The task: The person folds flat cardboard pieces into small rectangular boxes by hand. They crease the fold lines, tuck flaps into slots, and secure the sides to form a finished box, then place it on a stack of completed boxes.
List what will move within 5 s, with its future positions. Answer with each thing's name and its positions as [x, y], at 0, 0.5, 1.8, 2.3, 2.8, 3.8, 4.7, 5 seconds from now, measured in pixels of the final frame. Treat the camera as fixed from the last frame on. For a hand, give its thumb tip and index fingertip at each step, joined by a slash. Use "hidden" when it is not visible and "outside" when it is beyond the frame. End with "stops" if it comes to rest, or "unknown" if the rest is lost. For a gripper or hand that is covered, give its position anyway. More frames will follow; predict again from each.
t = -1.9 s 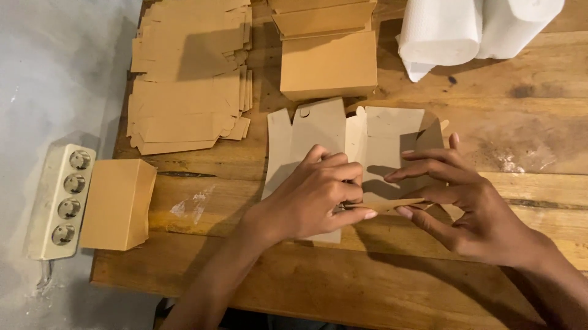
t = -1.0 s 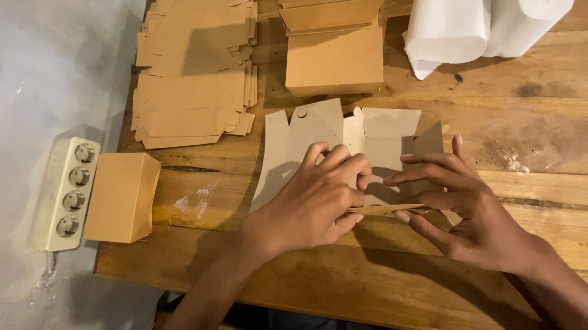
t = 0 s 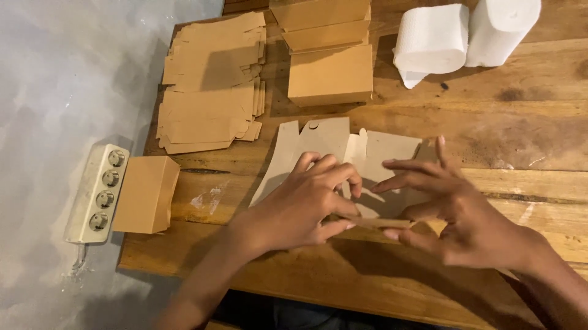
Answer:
folded brown cardboard box: [366, 167] [345, 183] [469, 169] [460, 167] [414, 153] [428, 155] [428, 156] [416, 150]
left hand: [350, 230]/[353, 221] [306, 230]/[309, 232] [382, 100]/[403, 68] [367, 221]/[371, 211] [366, 198]/[353, 199] [365, 187]/[360, 180] [362, 197]/[353, 193] [353, 194]/[334, 195]
right hand: [392, 240]/[385, 233] [423, 169]/[410, 168] [447, 245]/[435, 231] [416, 208]/[416, 206] [384, 194]/[377, 189] [390, 185]/[382, 191] [381, 193]/[371, 197] [371, 191]/[361, 190]

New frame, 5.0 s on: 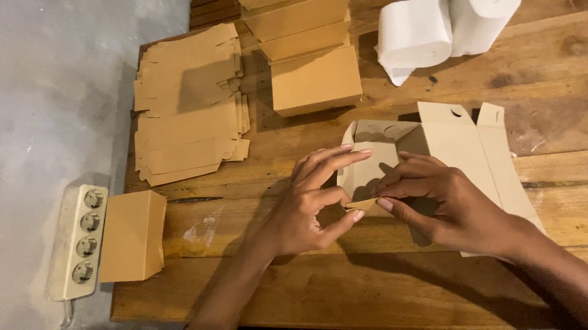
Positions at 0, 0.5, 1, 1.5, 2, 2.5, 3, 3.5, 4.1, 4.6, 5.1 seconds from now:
folded brown cardboard box: [423, 156] [350, 167] [347, 164] [349, 165] [350, 165] [347, 165] [341, 162] [340, 163] [338, 163] [336, 163] [345, 169]
left hand: [362, 212]/[340, 215] [313, 201]/[295, 212] [316, 203]/[294, 203] [327, 209]/[300, 206] [334, 216]/[308, 211] [330, 211]/[300, 208] [332, 210]/[302, 209] [333, 211]/[308, 211] [334, 211]/[306, 214] [329, 210]/[306, 208] [331, 227]/[323, 204]
right hand: [381, 205]/[369, 206] [395, 186]/[357, 174] [394, 194]/[369, 184] [372, 203]/[350, 185] [351, 228]/[333, 200] [351, 215]/[331, 186] [359, 227]/[347, 211] [353, 220]/[346, 215] [351, 222]/[351, 215] [353, 220]/[338, 222] [366, 220]/[348, 212]

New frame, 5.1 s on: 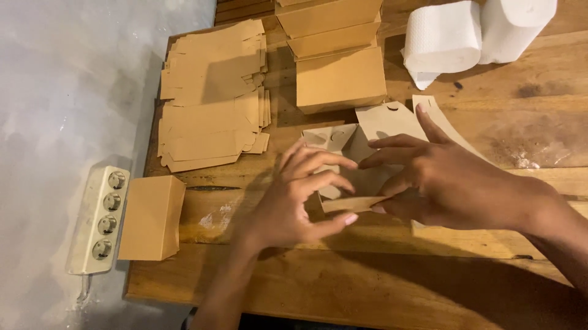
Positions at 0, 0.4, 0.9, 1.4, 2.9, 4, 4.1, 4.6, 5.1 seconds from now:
folded brown cardboard box: [372, 165] [380, 167] [412, 197] [416, 192] [434, 190] [353, 161] [352, 166] [367, 171] [372, 171]
left hand: [355, 220]/[348, 197] [349, 228]/[335, 221] [364, 247]/[357, 237] [384, 248]/[361, 240] [502, 292]/[457, 217] [406, 190]/[390, 195] [407, 191]/[397, 203] [428, 197]/[422, 192] [432, 198]/[425, 189]
right hand: [389, 217]/[371, 208] [388, 223]/[397, 231] [414, 146]/[404, 131] [503, 175]/[497, 172] [499, 204]/[463, 201] [456, 173]/[445, 168] [449, 175]/[439, 167] [443, 186]/[441, 179] [449, 183]/[451, 186]

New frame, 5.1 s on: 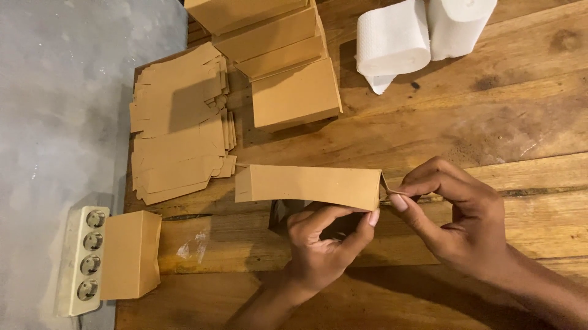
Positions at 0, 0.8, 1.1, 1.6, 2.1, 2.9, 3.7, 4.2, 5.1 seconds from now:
folded brown cardboard box: [317, 192] [317, 189] [313, 191] [323, 188] [343, 182] [399, 171] [427, 152] [426, 157] [437, 164]
left hand: [376, 216]/[369, 206] [368, 211]/[364, 211] [365, 214]/[361, 212] [374, 216]/[360, 223] [374, 226]/[349, 195] [343, 199]/[324, 191] [355, 216]/[353, 204] [360, 218]/[354, 216] [358, 215]/[354, 211]
right hand: [394, 197]/[398, 200] [381, 218]/[385, 205] [379, 215]/[379, 199] [377, 222]/[400, 204] [408, 191]/[416, 164] [415, 211]/[410, 198] [402, 209]/[414, 196] [388, 212]/[392, 211] [387, 217]/[390, 210]

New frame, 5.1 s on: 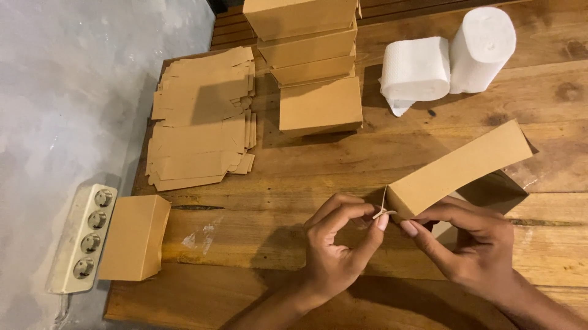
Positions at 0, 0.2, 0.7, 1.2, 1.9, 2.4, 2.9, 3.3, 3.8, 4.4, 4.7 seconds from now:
folded brown cardboard box: [459, 181] [458, 180] [458, 182] [460, 189] [456, 195] [455, 201] [419, 197] [394, 204] [378, 203] [329, 205] [333, 209]
left hand: [383, 218]/[379, 215] [384, 221]/[379, 215] [383, 218]/[377, 218] [388, 222]/[381, 218] [389, 227]/[391, 203] [383, 219]/[380, 203] [351, 203]/[336, 194] [326, 199]/[325, 189] [317, 193]/[314, 183] [275, 178]/[271, 164] [283, 177]/[277, 166]
right hand: [404, 227]/[408, 220] [405, 226]/[410, 222] [404, 226]/[411, 227] [415, 225]/[413, 227] [401, 226]/[402, 220] [392, 213]/[392, 220] [364, 203]/[364, 201] [344, 195]/[337, 208] [332, 196]/[325, 200] outside/[296, 286] [361, 254]/[366, 167]

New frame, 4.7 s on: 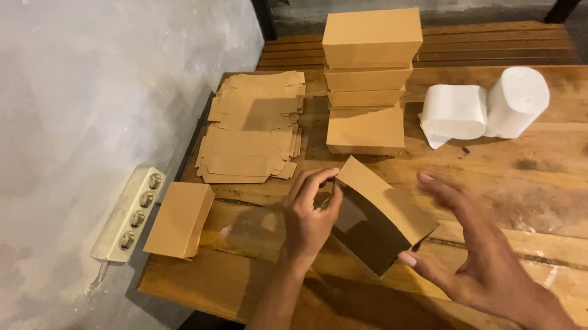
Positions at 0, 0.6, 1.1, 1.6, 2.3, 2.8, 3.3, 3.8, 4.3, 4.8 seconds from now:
folded brown cardboard box: [379, 215] [408, 192] [433, 176] [407, 188] [400, 190] [389, 204] [376, 167] [364, 124] stops
left hand: [335, 182]/[334, 170] [361, 194]/[335, 151] [423, 244]/[360, 167] [417, 235]/[391, 186] [393, 227]/[363, 198] [402, 256]/[368, 171] [337, 204]/[316, 147] [342, 186]/[327, 155] [331, 182]/[315, 157] [339, 208]/[331, 210]
right hand: [405, 256]/[420, 179] [451, 209]/[461, 175] [462, 199]/[471, 165] [430, 229]/[434, 185] [434, 246]/[415, 195] [394, 256]/[385, 215] [404, 215]/[391, 156] [388, 156]/[380, 106] [354, 161]/[340, 137] [255, 177]/[252, 156]

